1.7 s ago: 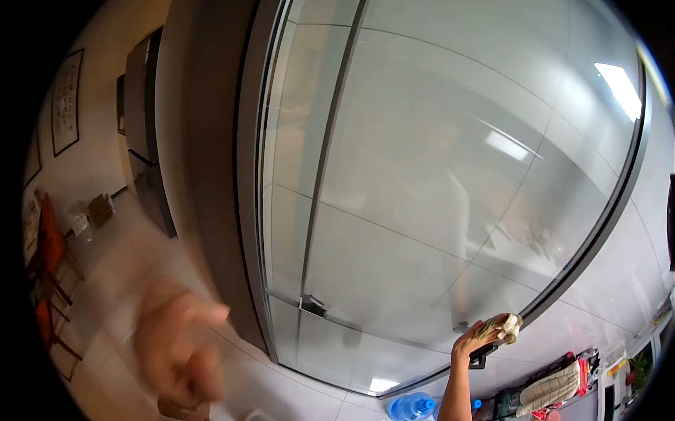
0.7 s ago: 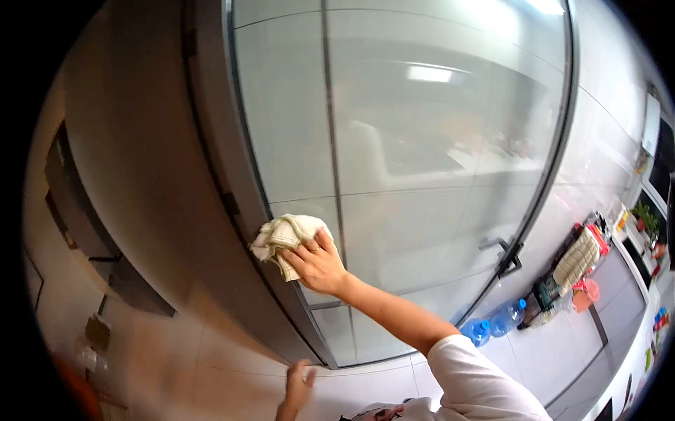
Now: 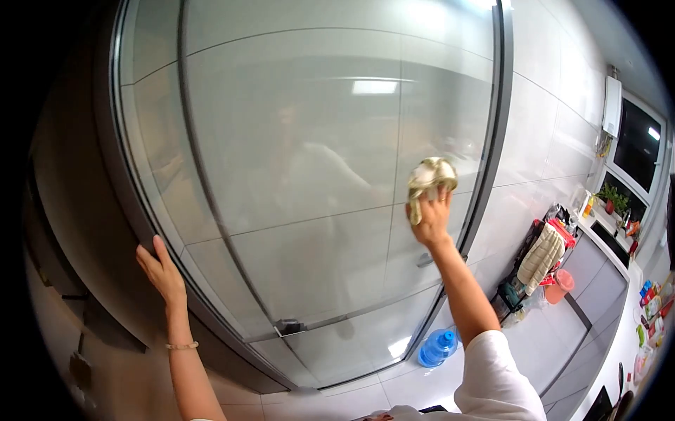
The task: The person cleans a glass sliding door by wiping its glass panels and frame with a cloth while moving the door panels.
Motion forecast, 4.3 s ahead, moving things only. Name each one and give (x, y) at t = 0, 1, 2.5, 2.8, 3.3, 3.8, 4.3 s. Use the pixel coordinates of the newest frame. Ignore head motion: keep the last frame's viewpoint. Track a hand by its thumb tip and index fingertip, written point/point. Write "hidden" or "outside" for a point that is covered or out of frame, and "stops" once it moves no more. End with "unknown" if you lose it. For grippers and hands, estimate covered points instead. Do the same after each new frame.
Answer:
pale yellow-green cleaning cloth: (431, 181) (500, 180) (483, 154) (476, 150) (282, 155) (167, 192) (180, 178)
left hand: (155, 241)/(144, 242) (158, 243)/(144, 241) (152, 247)/(135, 250) (155, 246)/(138, 248) (169, 246)/(150, 247) stops
right hand: (410, 203)/(414, 182) (480, 189)/(490, 171) (472, 167)/(479, 146) (462, 165)/(471, 142) (263, 192)/(262, 151) (168, 235)/(148, 201) (181, 221)/(161, 186)

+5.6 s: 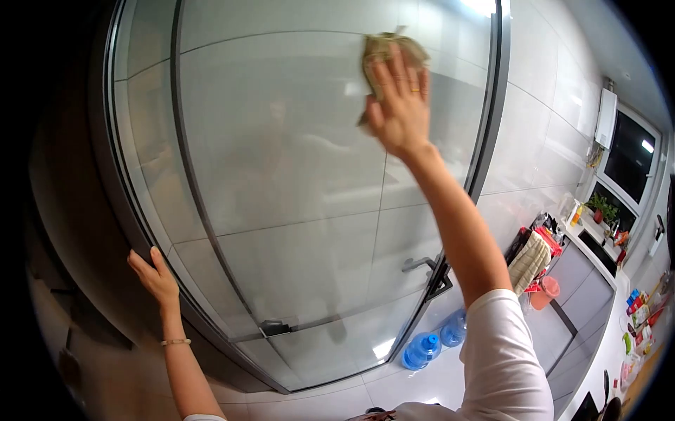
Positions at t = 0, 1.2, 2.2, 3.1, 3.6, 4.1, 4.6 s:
pale yellow-green cleaning cloth: (393, 65) (207, 19) (469, 24) outside (110, 86) (127, 131) hidden
right hand: (371, 99)/(376, 62) (189, 53)/(187, 16) (453, 37)/(456, 12) outside (107, 130)/(101, 92) (140, 180)/(115, 145) unknown

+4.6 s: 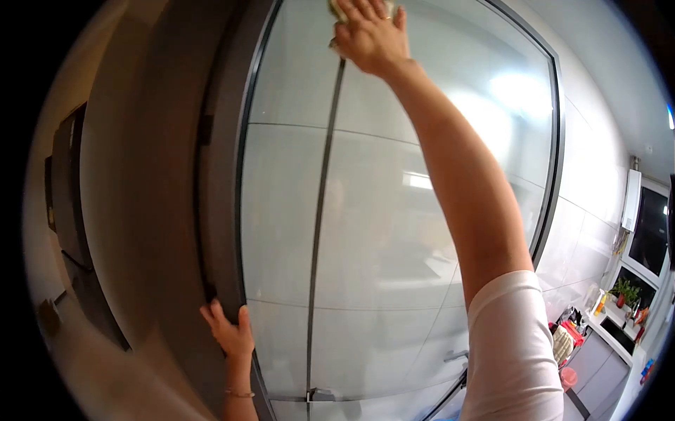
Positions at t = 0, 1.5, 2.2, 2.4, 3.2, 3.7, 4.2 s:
pale yellow-green cleaning cloth: (353, 13) (292, 34) (232, 47) outside (213, 206) (217, 103) (221, 250)
left hand: (241, 307)/(216, 299) (248, 307)/(221, 297) (249, 306)/(225, 294) (247, 307)/(222, 294) (247, 306)/(220, 295) (246, 305)/(220, 298) (230, 357)/(220, 352)
right hand: (342, 25)/outside (272, 59)/(267, 31) (221, 81)/(219, 56) (244, 21)/outside (202, 243)/(198, 207) (205, 143)/(206, 123) (208, 289)/(211, 268)

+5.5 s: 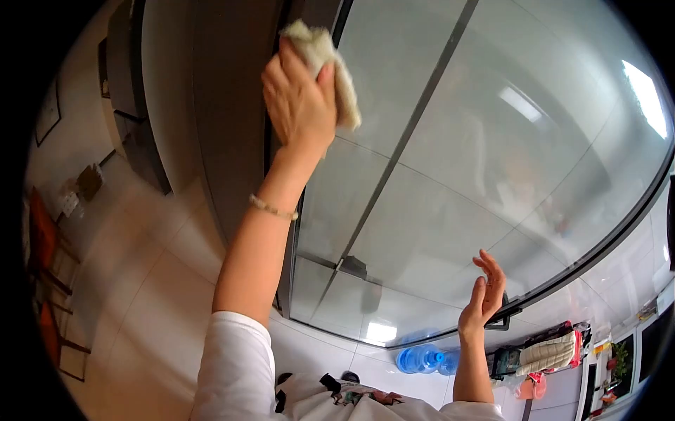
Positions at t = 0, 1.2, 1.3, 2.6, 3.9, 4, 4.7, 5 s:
pale yellow-green cleaning cloth: (325, 68) (333, 26) (330, 47) (311, 133) (299, 135) (297, 144) (286, 190) (295, 87)
left hand: (333, 68)/(286, 41) (346, 25)/outside (339, 47)/(299, 15) (323, 124)/(286, 109) (305, 129)/(283, 124) (301, 142)/(280, 137) (275, 178)/(264, 170) (300, 73)/(272, 82)
right hand: (481, 277)/(488, 258) (598, 328)/(618, 292) unknown

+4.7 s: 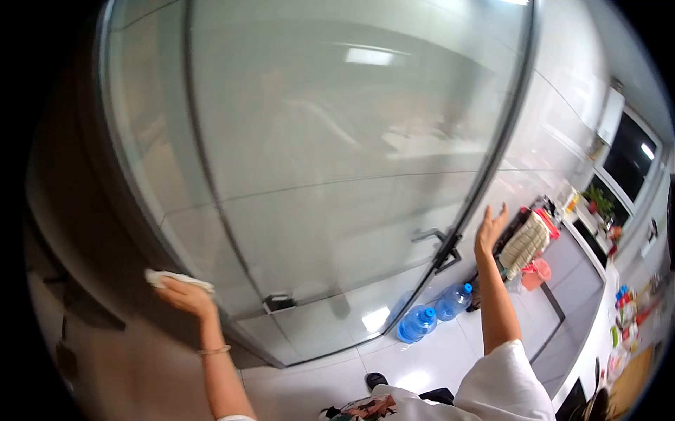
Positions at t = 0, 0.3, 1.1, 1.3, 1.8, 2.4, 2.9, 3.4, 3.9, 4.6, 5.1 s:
pale yellow-green cleaning cloth: (179, 281) (124, 202) (221, 320) (207, 308) (154, 246) (203, 308) (228, 325) (252, 261) (438, 107) (476, 163) (539, 124)
left hand: (163, 279)/(156, 275) (117, 192)/(110, 208) (198, 322)/(195, 319) (187, 312)/(185, 311) (148, 244)/(139, 249) (193, 312)/(191, 311) (218, 328)/(221, 333) (274, 248)/(238, 263) (455, 133)/(468, 104) (482, 187)/(490, 162) (217, 189)/(166, 183)
right hand: (489, 207)/(503, 203) (493, 176)/(487, 176) (495, 176)/(480, 176) (497, 176)/(482, 172) (495, 174)/(485, 171) (496, 171)/(488, 171) (493, 172)/(486, 172) (491, 178)/(484, 174) (492, 179)/(476, 182) (473, 178)/(487, 162) (550, 120)/(550, 114)

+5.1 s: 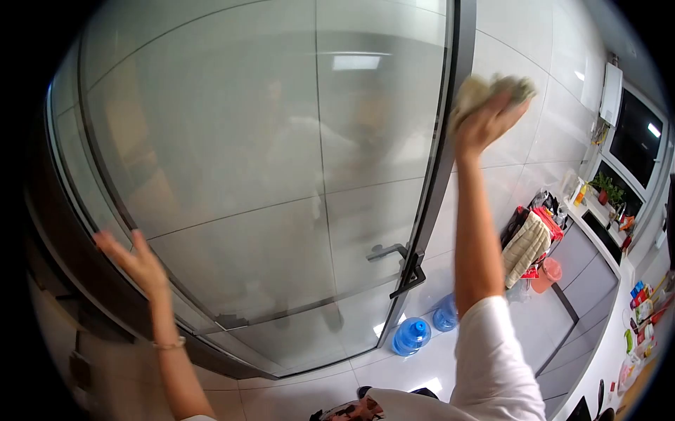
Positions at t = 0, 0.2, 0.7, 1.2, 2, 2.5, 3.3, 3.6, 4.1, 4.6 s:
pale yellow-green cleaning cloth: (488, 100) (487, 39) (447, 158) (425, 237) (452, 117) (424, 233) (437, 190) (427, 234) (404, 237) (443, 45)
left hand: (134, 231)/(102, 231) (95, 239)/(78, 259) (93, 243)/(86, 255) (95, 242)/(87, 253) (93, 244)/(91, 253) (94, 244)/(90, 254) (93, 245)/(88, 255) (94, 243)/(89, 251) stops
right hand: (500, 91)/(505, 83) (489, 31)/(477, 38) (459, 135)/(441, 141) (439, 220)/(424, 226) (446, 101)/(444, 105) (421, 224)/(426, 219) (440, 176)/(434, 181) (437, 224)/(426, 223) (392, 240)/(420, 231) (425, 53)/(446, 36)

